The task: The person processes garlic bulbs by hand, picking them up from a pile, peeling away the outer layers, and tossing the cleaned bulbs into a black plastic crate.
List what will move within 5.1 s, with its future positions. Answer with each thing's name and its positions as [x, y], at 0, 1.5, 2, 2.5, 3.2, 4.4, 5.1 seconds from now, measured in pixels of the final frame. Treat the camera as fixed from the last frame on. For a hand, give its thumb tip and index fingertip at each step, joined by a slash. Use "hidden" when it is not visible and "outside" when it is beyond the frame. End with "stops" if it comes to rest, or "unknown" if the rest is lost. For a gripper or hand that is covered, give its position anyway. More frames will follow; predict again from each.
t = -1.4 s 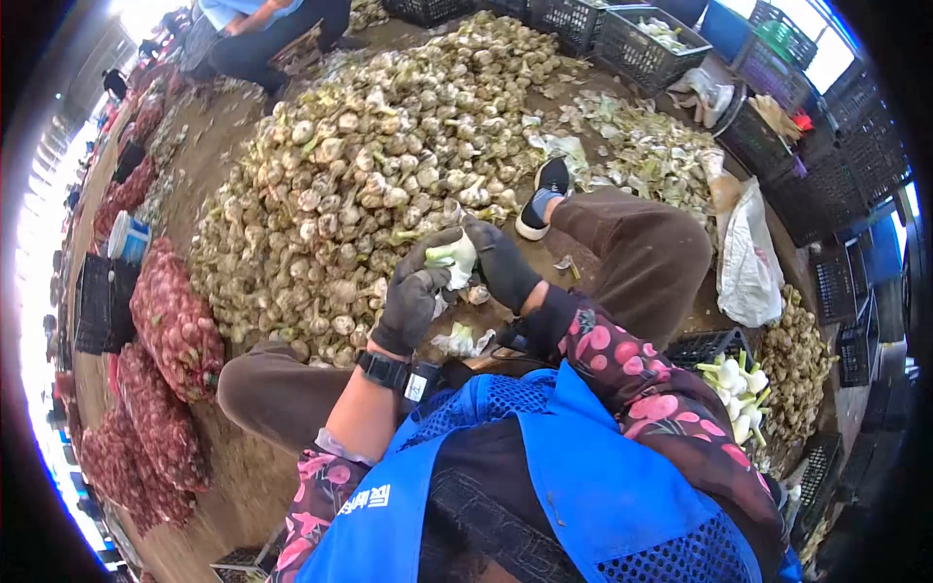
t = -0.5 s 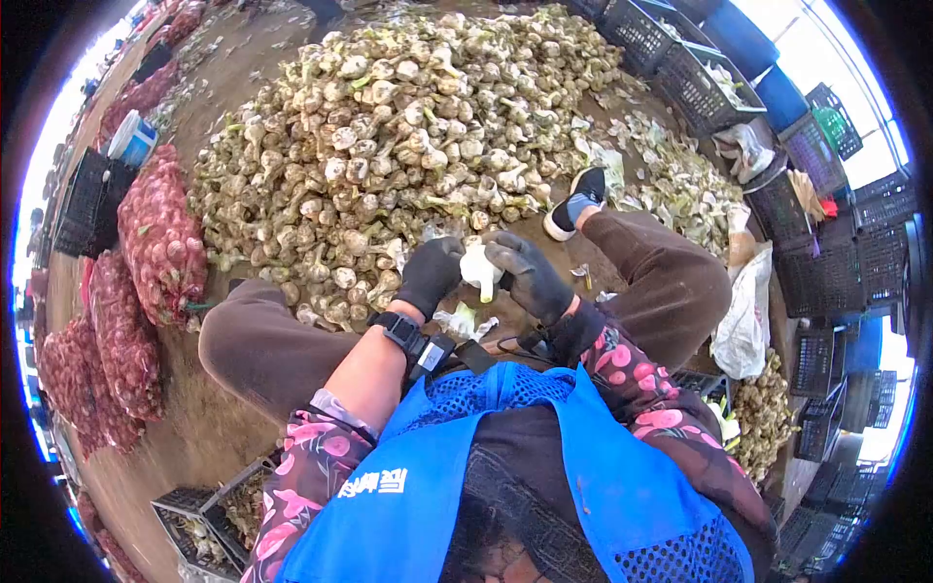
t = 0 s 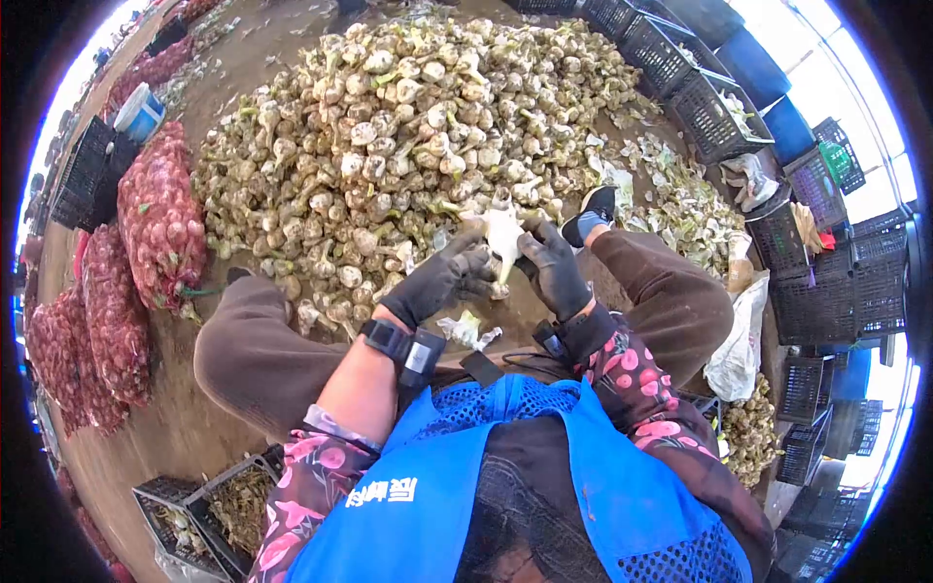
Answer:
garlic bulb: [503, 235] [482, 262] [657, 150] hidden hidden hidden hidden
garlic bulb: hidden hidden hidden hidden [367, 164] [451, 215] [452, 227]
left hand: [484, 254]/[489, 241] [487, 287]/[491, 236] [469, 265]/[470, 255] [422, 255]/[425, 250] [419, 261]/[423, 255] [430, 238]/[438, 209] [431, 234]/[430, 200]
right hand: [523, 237]/[513, 222] [520, 248]/[522, 240] [637, 164]/[644, 156] [498, 202]/[502, 199] [363, 175]/[373, 148] [457, 232]/[464, 200] [452, 247]/[460, 211]

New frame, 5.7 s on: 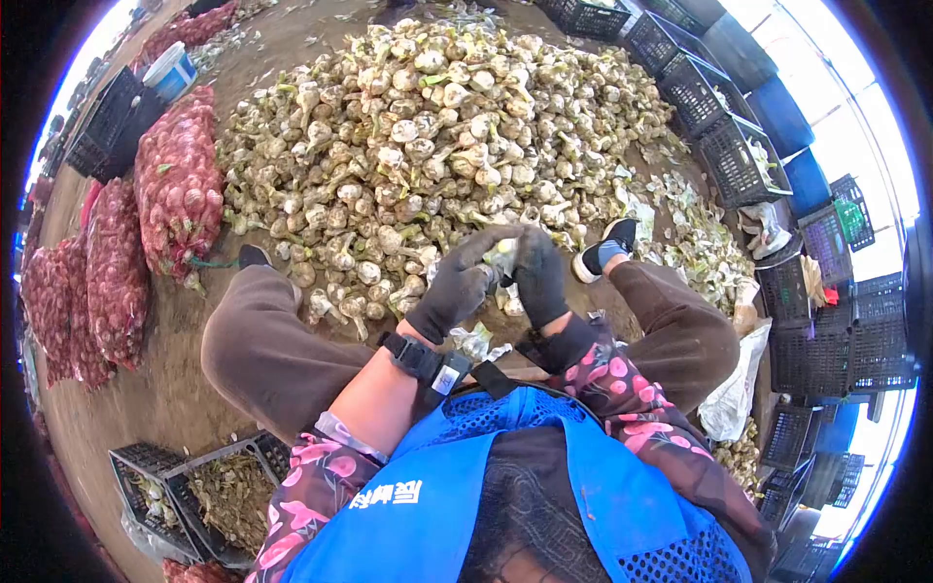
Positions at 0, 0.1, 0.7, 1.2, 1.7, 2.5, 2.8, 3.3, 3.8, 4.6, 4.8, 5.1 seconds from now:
garlic bulb: [503, 257] [507, 255] [528, 242] [500, 242] [512, 253] [514, 261] [512, 279] [503, 264] [505, 276] [510, 275] [520, 282] [514, 285]
left hand: [497, 269]/[520, 228] [495, 271]/[520, 236] [487, 289]/[493, 253] [502, 272]/[485, 228] [497, 278]/[499, 239] [504, 282]/[522, 273] [510, 303]/[522, 298] [506, 287]/[529, 284] [513, 300]/[527, 305] [514, 297]/[527, 304] [519, 303]/[534, 312] [516, 317]/[528, 321]
right hand: [524, 238]/[517, 233] [519, 240]/[518, 231] [549, 232]/[533, 217] [510, 252]/[526, 258] [530, 248]/[525, 258] [518, 256]/[515, 242] [510, 250]/[518, 246] [520, 276]/[533, 262] [507, 271]/[505, 254] [532, 268]/[537, 264] [551, 236]/[552, 240] [526, 245]/[533, 259]

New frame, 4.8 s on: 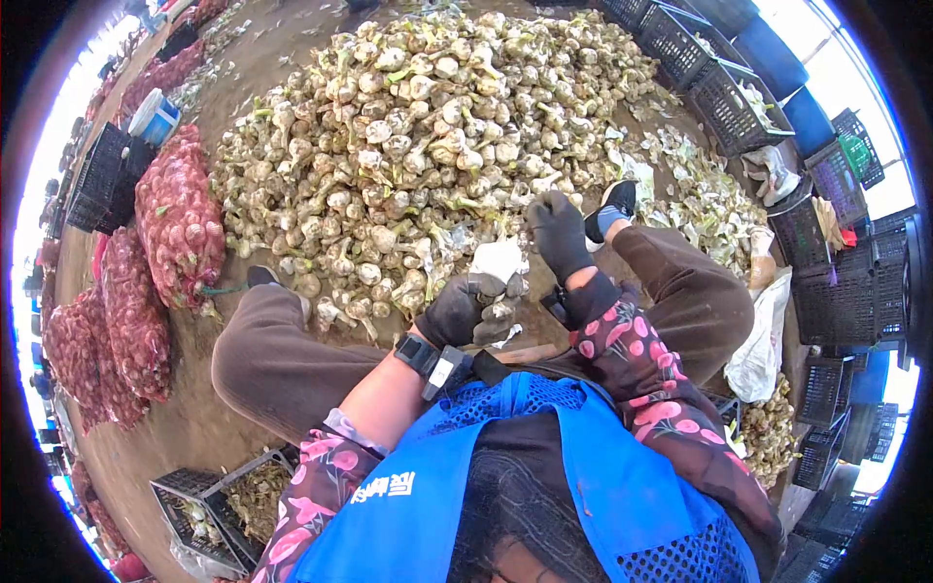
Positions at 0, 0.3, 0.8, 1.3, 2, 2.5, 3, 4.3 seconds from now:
garlic bulb: [494, 262] [498, 265] [515, 257] [569, 234] hidden hidden hidden hidden
garlic bulb: hidden hidden hidden hidden [539, 187] [495, 219] [499, 242] [525, 229]
left hand: [497, 284]/[514, 291] [504, 299]/[518, 300] [512, 278]/[521, 268] [513, 288]/[518, 282] [494, 279]/[492, 276] [487, 222]/[502, 217] [489, 234]/[493, 219] [501, 272]/[501, 239]
right hand: [529, 210]/[531, 215] [502, 224]/[513, 237] [529, 242]/[542, 255] [564, 226]/[562, 212] [531, 191]/[547, 184] [502, 236]/[493, 184] [492, 268]/[500, 216] [549, 217]/[532, 210]

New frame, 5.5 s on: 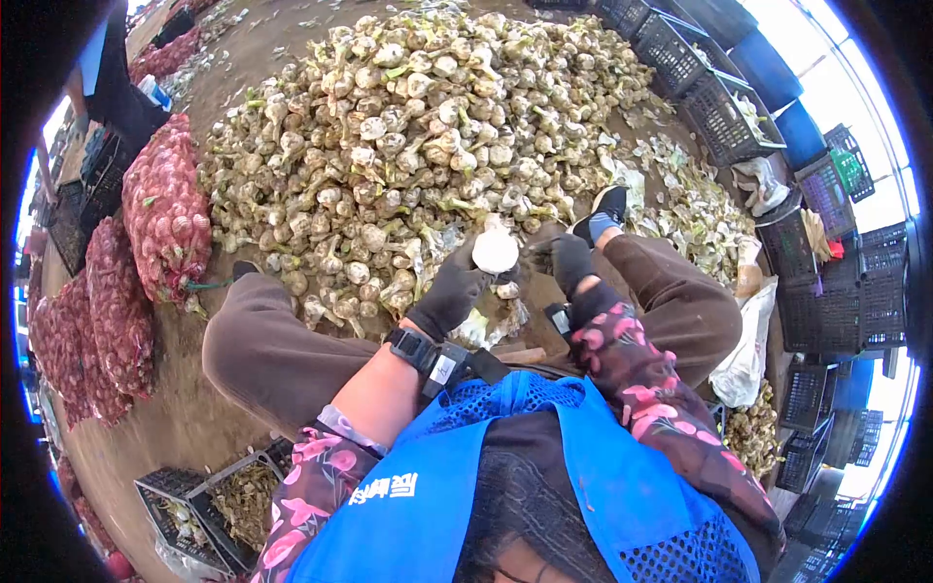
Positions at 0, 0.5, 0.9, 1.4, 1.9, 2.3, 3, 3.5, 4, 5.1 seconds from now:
garlic bulb: [496, 251] [696, 129] hidden hidden hidden hidden hidden hidden hidden hidden
garlic bulb: hidden hidden [528, 168] [478, 221] [492, 239] [500, 231] [508, 247] [511, 270] [490, 240] [494, 243]
left hand: [494, 277]/[501, 241] [493, 278]/[489, 275] [473, 268]/[473, 262] [458, 224]/[459, 229] [465, 229]/[478, 226] [471, 237]/[488, 220] [469, 249]/[492, 242] [480, 285]/[469, 279] [497, 260]/[485, 213] [487, 278]/[506, 250]
right hand: [531, 237]/[528, 242] [710, 141]/[695, 134] [527, 176]/[530, 154] [467, 233]/[478, 208] [481, 256]/[489, 222] [494, 250]/[508, 212] [512, 232]/[496, 239] [513, 249]/[498, 249] [510, 229]/[503, 222] [516, 211]/[522, 204]

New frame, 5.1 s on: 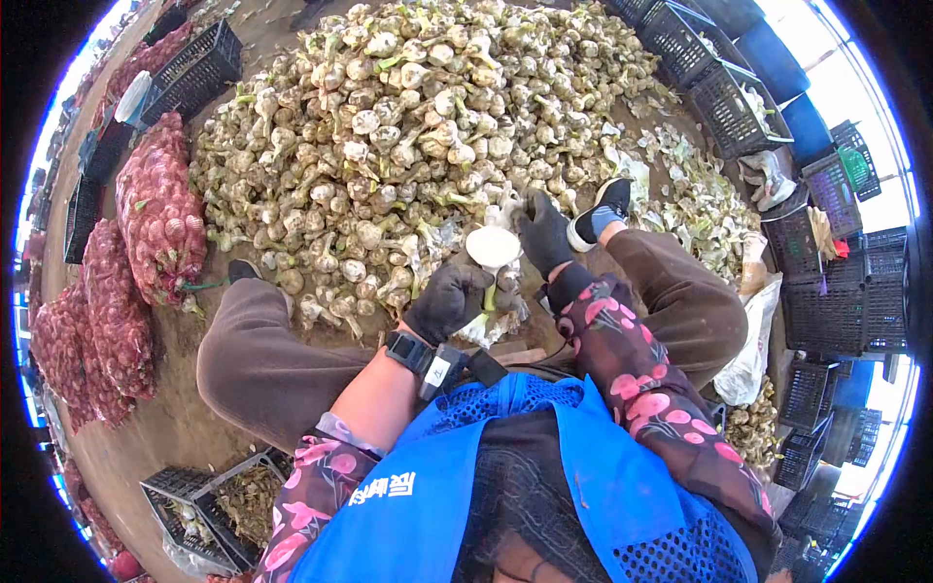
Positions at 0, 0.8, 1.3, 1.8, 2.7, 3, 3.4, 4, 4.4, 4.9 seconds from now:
garlic bulb: [493, 248] [756, 87] hidden hidden hidden hidden hidden hidden hidden hidden
garlic bulb: hidden hidden hidden hidden [496, 244] [498, 258] [502, 248] [516, 256] [515, 238] [486, 240]
left hand: [485, 285]/[505, 255] [484, 266]/[480, 257] [471, 266]/[475, 255] [480, 257]/[476, 228] [470, 246]/[477, 248] [482, 248]/[490, 241] [481, 243]/[483, 230] [472, 261]/[480, 250] [493, 295]/[487, 254] [496, 265]/[476, 226]
right hand: [516, 209]/[523, 202] [710, 117]/[707, 111] [537, 200]/[540, 189] [543, 218]/[549, 211] [482, 269]/[499, 219] [490, 285]/[506, 224] [498, 269]/[517, 217] [527, 233]/[504, 242] [537, 232]/[524, 219] [493, 258]/[510, 257]

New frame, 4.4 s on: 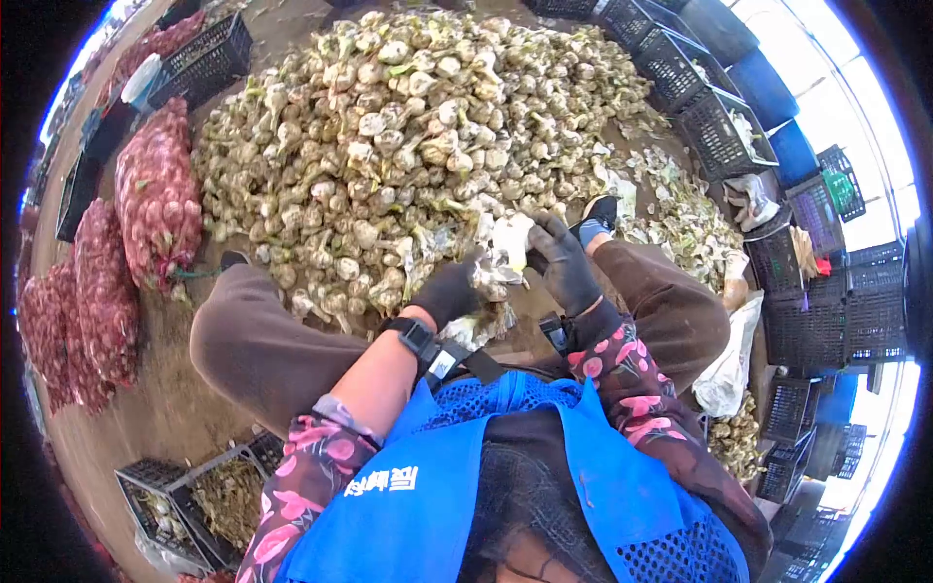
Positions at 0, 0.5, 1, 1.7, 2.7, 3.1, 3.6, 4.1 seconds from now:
garlic bulb: [510, 239] [483, 238] [495, 256] [501, 259] [494, 254] [516, 281] [597, 229] hidden
left hand: [485, 295]/[481, 256] [492, 262]/[474, 225] [497, 279]/[507, 242] [501, 270]/[514, 264] [499, 269]/[514, 255] [513, 295]/[532, 282] [516, 260]/[520, 260] [450, 237]/[451, 233]
right hand: [532, 231]/[520, 220] [490, 254]/[505, 256] [519, 236]/[527, 243] [519, 207]/[527, 208] [536, 242]/[535, 236] [535, 219]/[536, 222] [610, 211]/[598, 206] [586, 207]/[584, 206]

